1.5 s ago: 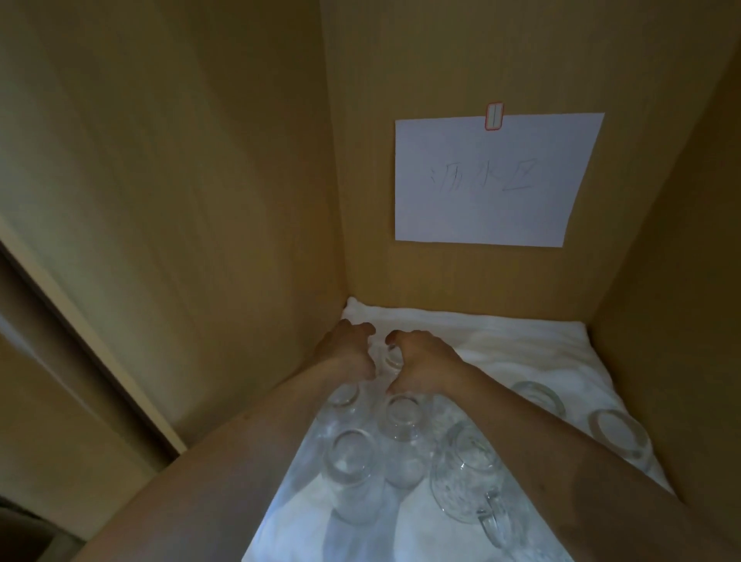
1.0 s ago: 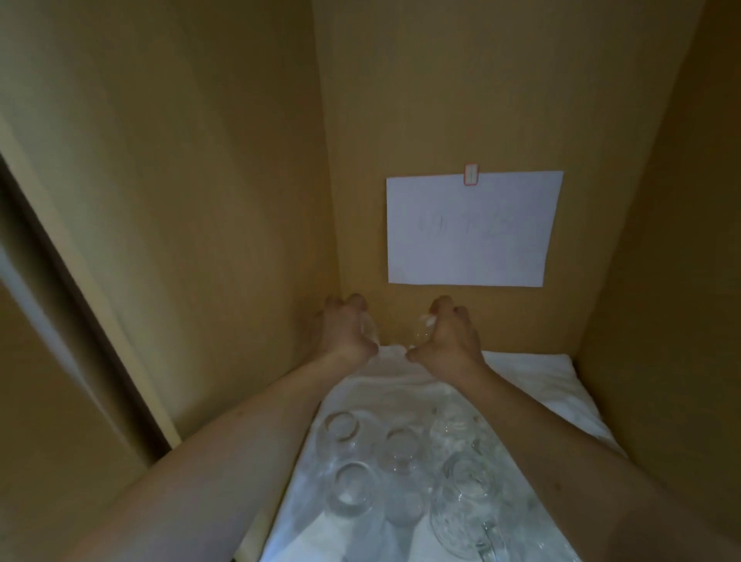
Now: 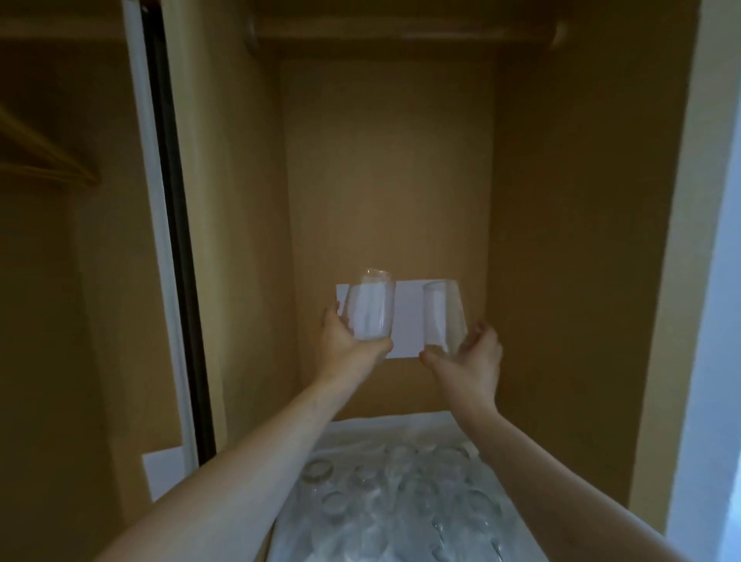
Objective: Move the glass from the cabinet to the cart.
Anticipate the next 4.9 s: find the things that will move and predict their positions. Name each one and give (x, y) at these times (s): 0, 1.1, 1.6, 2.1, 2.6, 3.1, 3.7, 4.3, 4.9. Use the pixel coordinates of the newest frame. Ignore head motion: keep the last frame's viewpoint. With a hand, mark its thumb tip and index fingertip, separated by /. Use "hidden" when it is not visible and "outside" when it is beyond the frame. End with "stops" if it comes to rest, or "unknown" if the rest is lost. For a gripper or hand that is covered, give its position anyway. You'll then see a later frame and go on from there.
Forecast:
tall clear drinking glass: (369, 308) outside outside outside outside outside hidden hidden hidden
tall clear drinking glass: (445, 317) outside outside hidden hidden hidden hidden hidden hidden
left hand: (387, 345)/(344, 305) outside outside unknown
right hand: (425, 348)/(480, 317) outside outside unknown

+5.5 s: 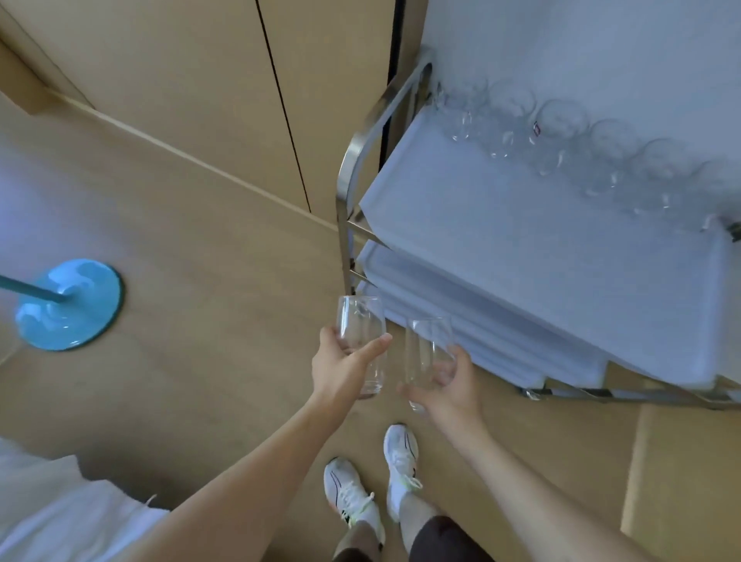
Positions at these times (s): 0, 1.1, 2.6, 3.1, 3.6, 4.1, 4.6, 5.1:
tall clear drinking glass: (361, 344) (389, 308) (447, 316) (461, 301) (461, 301) (465, 300) (462, 305) (470, 305)
tall clear drinking glass: (430, 363) (425, 331) (487, 303) (504, 284) (519, 250) (522, 243) (500, 272) (500, 272)
left hand: (388, 337)/(356, 336) (402, 312)/(383, 307) (473, 287)/(463, 258) (484, 277)/(481, 243) (483, 278)/(483, 243) (486, 277)/(485, 246) (484, 281)/(485, 248) (484, 291)/(490, 249)
right hand: (394, 388)/(439, 342) (402, 342)/(438, 324) (470, 291)/(513, 284) (488, 276)/(530, 264) (503, 246)/(539, 238) (504, 237)/(543, 229) (512, 255)/(524, 244) (484, 267)/(511, 251)

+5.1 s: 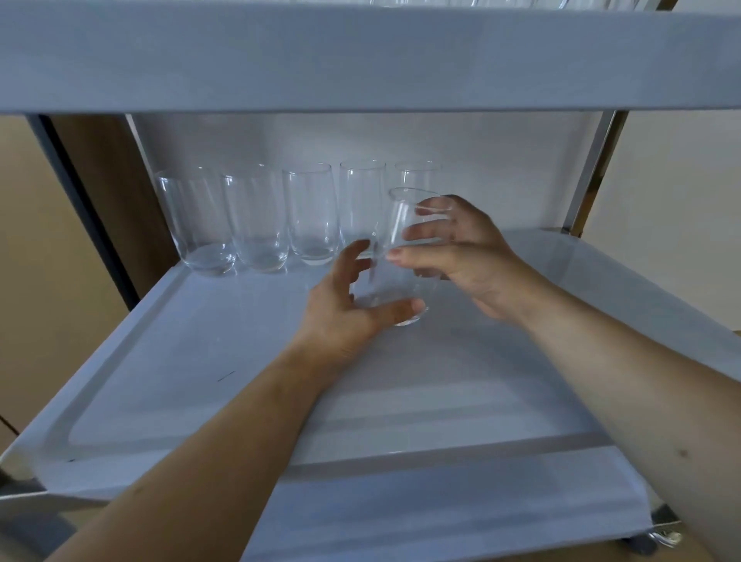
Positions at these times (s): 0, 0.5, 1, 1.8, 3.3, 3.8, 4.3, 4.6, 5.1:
tall clear drinking glass: (408, 255) (482, 227) (477, 215) (471, 205) (478, 202) (478, 202) hidden hidden hidden
left hand: (423, 308)/(374, 242) (431, 326)/(414, 294) (438, 334)/(415, 303) (440, 335)/(414, 309) (438, 334)/(413, 310) (431, 329)/(405, 314) (480, 430)/(417, 373) unknown
right hand: (385, 260)/(412, 213) (457, 216)/(501, 187) (449, 206)/(492, 180) (446, 247)/(490, 229) (450, 264)/(463, 255) (446, 304)/(468, 300) (552, 415)/(559, 360) unknown

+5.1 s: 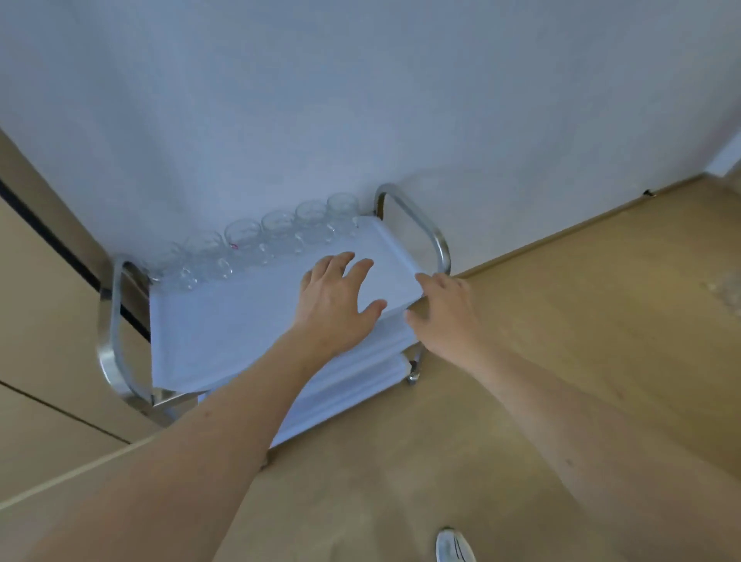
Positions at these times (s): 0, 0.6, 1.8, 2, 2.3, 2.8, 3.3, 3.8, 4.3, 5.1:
left hand: (382, 299)/(366, 258) outside outside outside outside outside outside outside outside outside
right hand: (408, 308)/(420, 275) outside outside outside outside outside outside outside outside outside

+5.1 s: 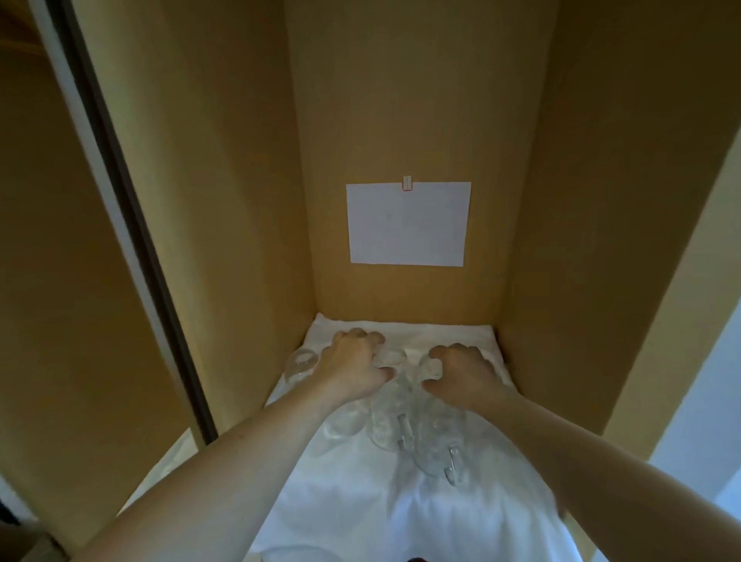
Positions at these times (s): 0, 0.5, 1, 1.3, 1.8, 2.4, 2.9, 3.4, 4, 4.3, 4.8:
clear glass mug with handle: (391, 369) (391, 369) (403, 361) (393, 340) (361, 261) (318, 234) (285, 275) (390, 374) outside hidden hidden
clear glass mug with handle: (433, 377) (433, 377) (432, 366) (427, 349) (414, 282) (410, 273) (404, 311) (519, 520) hidden hidden hidden
left hand: (395, 369)/(384, 346) (412, 366)/(399, 338) (413, 372)/(398, 349) (406, 351)/(392, 327) (371, 254)/(342, 244) (330, 225)/(333, 230) (331, 257)/(347, 266) (439, 342)/(456, 353) outside unknown
right hand: (423, 379)/(429, 355) (418, 390)/(421, 356) (423, 397)/(421, 364) (417, 379)/(421, 344) (420, 276)/(446, 282) (470, 252)/(439, 272) (444, 284)/(434, 289) (547, 415)/(537, 432) unknown

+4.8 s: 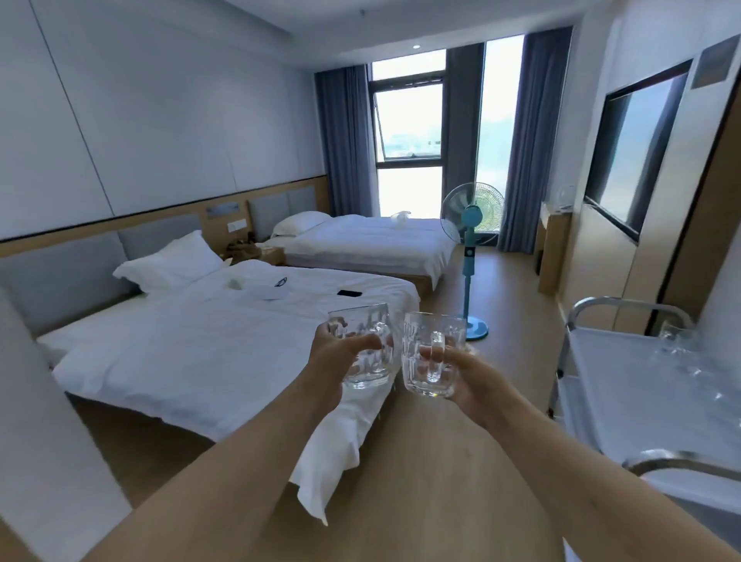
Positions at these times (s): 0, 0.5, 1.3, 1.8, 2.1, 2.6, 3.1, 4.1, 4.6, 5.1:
clear glass mug with handle: (362, 345) (439, 321) (481, 306) (525, 295) (545, 295) (560, 294) (562, 296) (601, 312) (621, 318) (624, 323)
clear glass mug with handle: (433, 353) (493, 340) (524, 326) (570, 309) (586, 303) (593, 307) (585, 308) (628, 328) (642, 339) (642, 340)
left hand: (390, 338)/(350, 319) (462, 321)/(438, 305) (493, 306)/(489, 296) (539, 295)/(530, 288) (556, 297)/(549, 286) (572, 292)/(567, 292) (567, 297)/(570, 297) (607, 316)/(603, 310) (620, 323)/(623, 315) (617, 329)/(629, 318)
right hand: (419, 359)/(417, 338) (478, 336)/(485, 326) (509, 320)/(523, 319) (557, 302)/(569, 306) (576, 298)/(584, 299) (581, 300)/(591, 305) (578, 299)/(586, 310) (612, 318)/(641, 336) (616, 336)/(653, 343) (619, 339)/(656, 342)

